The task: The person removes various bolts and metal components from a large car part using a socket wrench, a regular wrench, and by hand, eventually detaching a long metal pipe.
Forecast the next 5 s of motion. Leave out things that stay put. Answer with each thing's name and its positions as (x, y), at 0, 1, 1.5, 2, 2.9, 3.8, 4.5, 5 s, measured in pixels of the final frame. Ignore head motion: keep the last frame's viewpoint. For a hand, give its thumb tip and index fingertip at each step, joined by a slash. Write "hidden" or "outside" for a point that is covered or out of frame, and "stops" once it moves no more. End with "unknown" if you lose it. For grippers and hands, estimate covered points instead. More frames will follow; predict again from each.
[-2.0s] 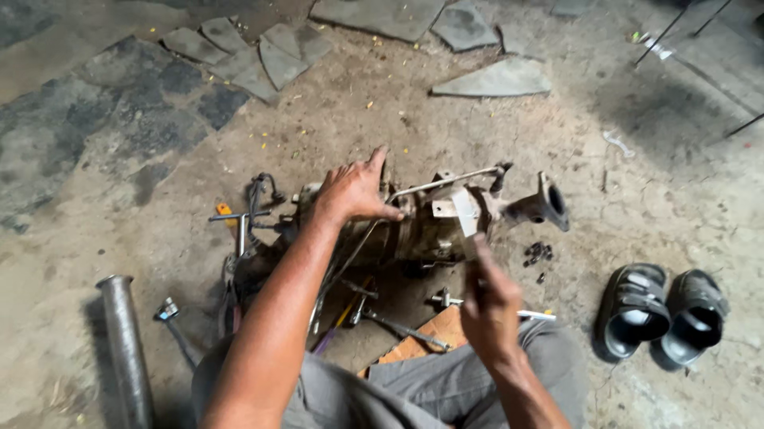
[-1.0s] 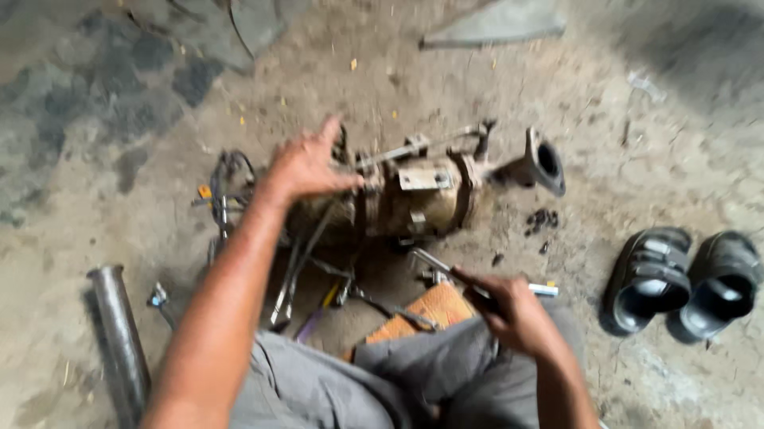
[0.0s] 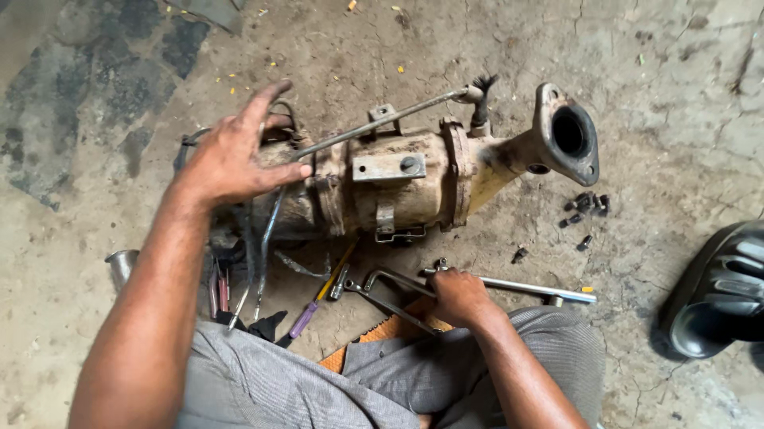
offset ring wrench: (392, 307) (392, 307) (387, 311) (430, 327) (380, 269) (362, 248) (361, 262) (370, 263)
large rusty catalytic converter assembly: (346, 185) (331, 207) (346, 201) (366, 201) (343, 213) stops
left hand: (310, 177)/(281, 82) (316, 193)/(287, 88) (337, 171)/(300, 78) (347, 176)/(315, 76) (327, 200)/(306, 90) (323, 201)/(296, 93) stops
right hand: (434, 304)/(438, 292) (418, 292)/(422, 279) (404, 331)/(413, 316) (448, 336)/(456, 337) (389, 345)/(387, 298) (359, 305)/(364, 274) (351, 331)/(356, 283) (359, 309)/(370, 293)

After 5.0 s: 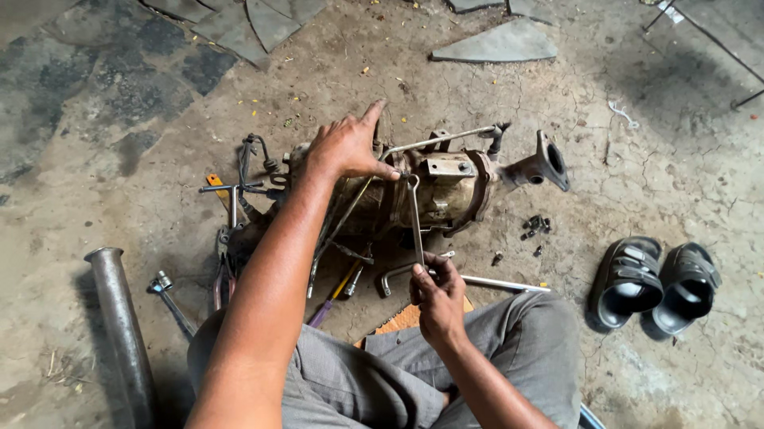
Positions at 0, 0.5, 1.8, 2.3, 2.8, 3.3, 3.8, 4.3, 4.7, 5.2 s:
offset ring wrench: (418, 235) (417, 234) (430, 241) (438, 245) (431, 248) stops
left hand: (393, 182)/(376, 97) (394, 182)/(377, 98) (391, 191)/(374, 108) (393, 193)/(375, 108) (395, 193)/(376, 108) (395, 194)/(376, 110) (392, 195)/(378, 110) (393, 199)/(385, 121) (381, 192)/(391, 140) (378, 199)/(408, 177)
right hand: (417, 267)/(420, 257) (415, 261)/(409, 252) (420, 252)/(418, 214) (423, 242)/(429, 238) (414, 228)/(414, 216) (413, 231)/(423, 215) (418, 225)/(417, 201) (415, 240)/(417, 215) (414, 221)/(409, 207) (409, 221)/(409, 206)

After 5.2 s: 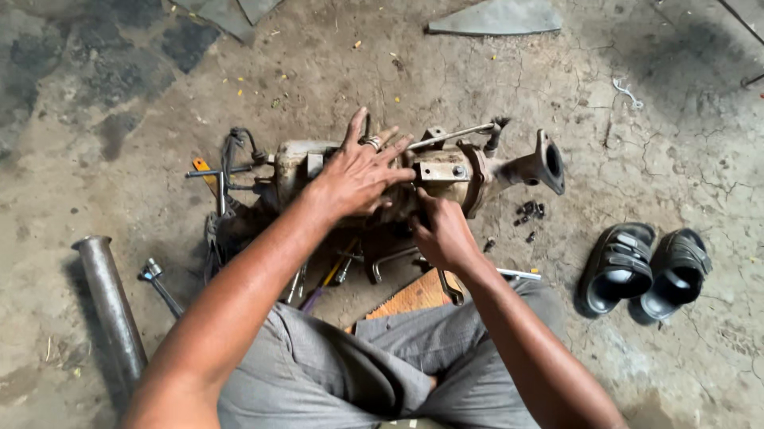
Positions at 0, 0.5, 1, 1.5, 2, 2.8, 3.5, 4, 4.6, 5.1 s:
L-shaped steel socket wrench handle: (400, 254) (400, 254) (400, 254) (400, 254) (425, 241) (436, 259) (490, 240) (474, 229) (464, 234) (471, 159)
offset ring wrench: (434, 244) (430, 243) (426, 242) (415, 243) (415, 248) (417, 247) (417, 249) (414, 247) (408, 243) (404, 243)
left hand: (380, 196)/(411, 174) (384, 211)/(406, 174) (431, 218)/(421, 242) (412, 213)/(421, 223) (425, 223)/(427, 228) (425, 223)/(427, 229) (424, 224)/(425, 233) (420, 219)/(418, 233) (413, 216)/(419, 218) (412, 223)/(418, 217)
right hand: (413, 220)/(412, 204) (431, 257)/(421, 222) (428, 264)/(419, 248) (452, 265)/(450, 249) (401, 266)/(401, 251) (451, 279)/(449, 270) (460, 264)/(462, 245) (461, 260)/(462, 234) (455, 258)/(452, 250) (452, 176)/(455, 160)

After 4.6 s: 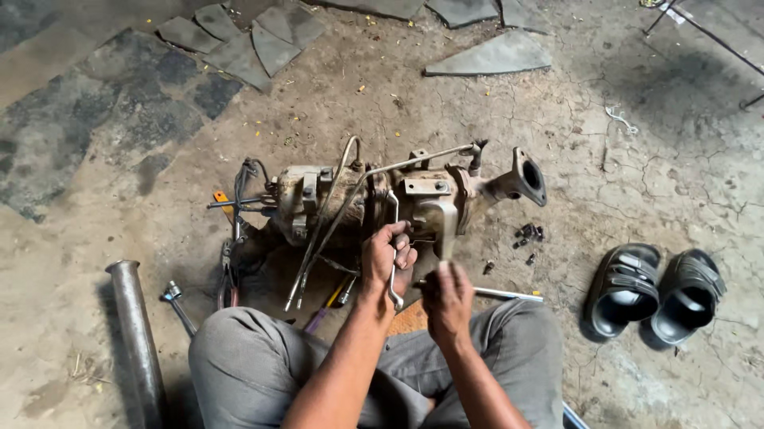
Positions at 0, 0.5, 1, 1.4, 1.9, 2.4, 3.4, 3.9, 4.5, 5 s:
L-shaped steel socket wrench handle: (448, 243) (450, 173) (453, 171) (454, 174) (453, 174) (451, 174) (451, 182) (463, 182) (440, 238) (480, 233)
offset ring wrench: (394, 250) (390, 250) (390, 264) (388, 264) (398, 247) (406, 252) stops
left hand: (399, 225)/(404, 227) (396, 231)/(403, 226) (393, 262)/(400, 254) (391, 266)/(393, 258) (406, 243)/(398, 235) (406, 243)/(413, 241) (408, 250)/(415, 248) (409, 246)/(413, 252) (406, 244)/(414, 242) (406, 242)/(414, 242)
right hand: (438, 265)/(437, 259) (432, 189)/(436, 175) (434, 188)/(438, 176) (436, 189)/(440, 177) (434, 190)/(439, 178) (434, 191)/(439, 179) (436, 196)/(445, 181) (448, 198)/(454, 195) (449, 248)/(446, 243) (462, 247)/(454, 248)

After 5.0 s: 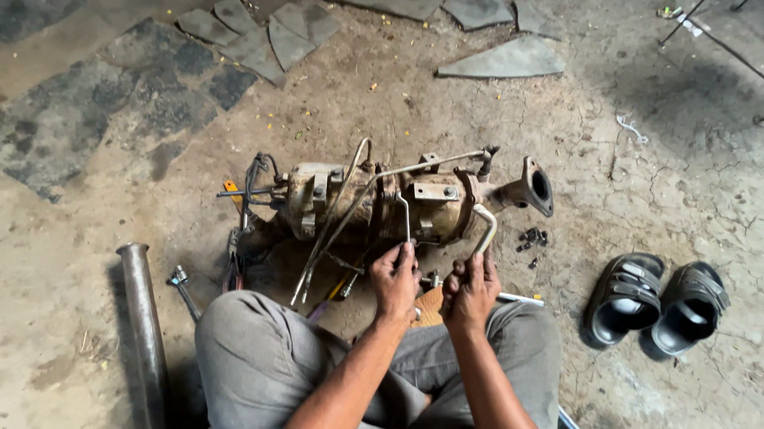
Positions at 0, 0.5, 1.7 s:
L-shaped steel socket wrench handle: (485, 240) (454, 239) (463, 207)
left hand: (410, 245)/(418, 245) (411, 246)/(419, 246) (413, 252)/(420, 264)
right hand: (466, 253)/(457, 253) (455, 252)/(452, 248) (446, 237)/(458, 196)

